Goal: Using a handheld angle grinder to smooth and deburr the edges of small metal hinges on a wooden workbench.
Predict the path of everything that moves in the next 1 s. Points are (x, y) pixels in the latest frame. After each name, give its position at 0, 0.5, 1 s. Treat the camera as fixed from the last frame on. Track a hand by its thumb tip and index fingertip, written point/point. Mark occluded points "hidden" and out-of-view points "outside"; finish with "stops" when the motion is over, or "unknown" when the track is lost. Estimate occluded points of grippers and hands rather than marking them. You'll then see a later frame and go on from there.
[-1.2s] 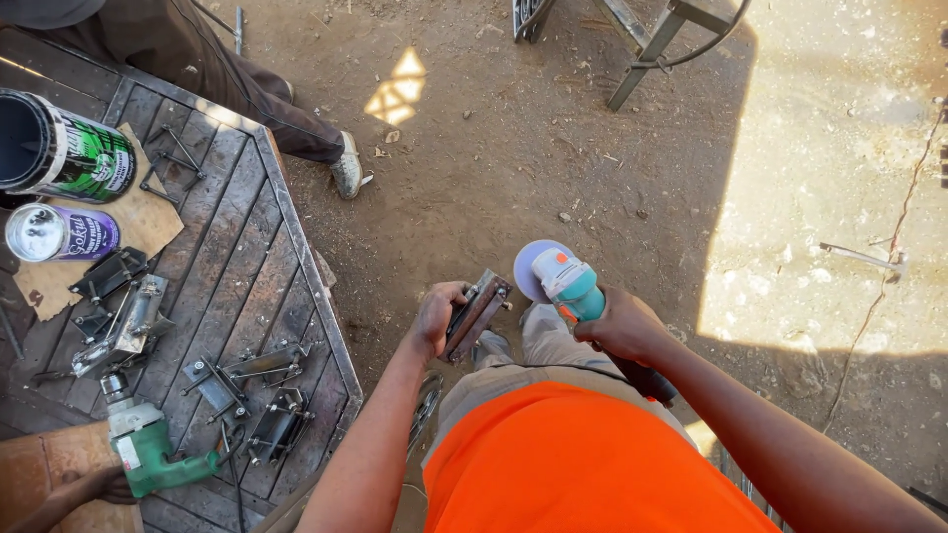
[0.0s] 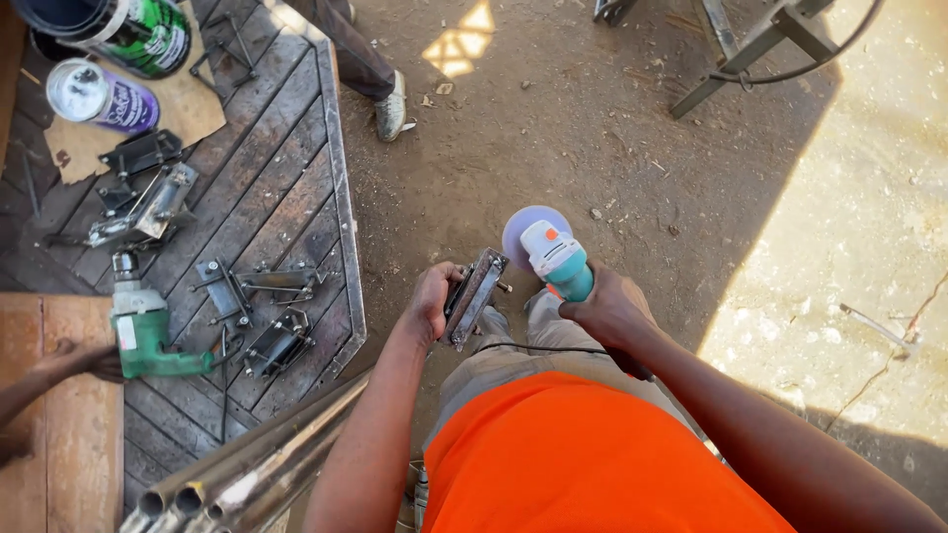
teal and white angle grinder: (558, 261) (526, 263) (505, 263)
long steel hinge: (472, 298) (451, 299) (443, 316)
left hand: (464, 282)/(472, 277) (446, 282)/(449, 278) (441, 302)/(446, 293)
right hand: (562, 313)/(575, 283) (536, 313)/(545, 281) (523, 314)/(527, 278)

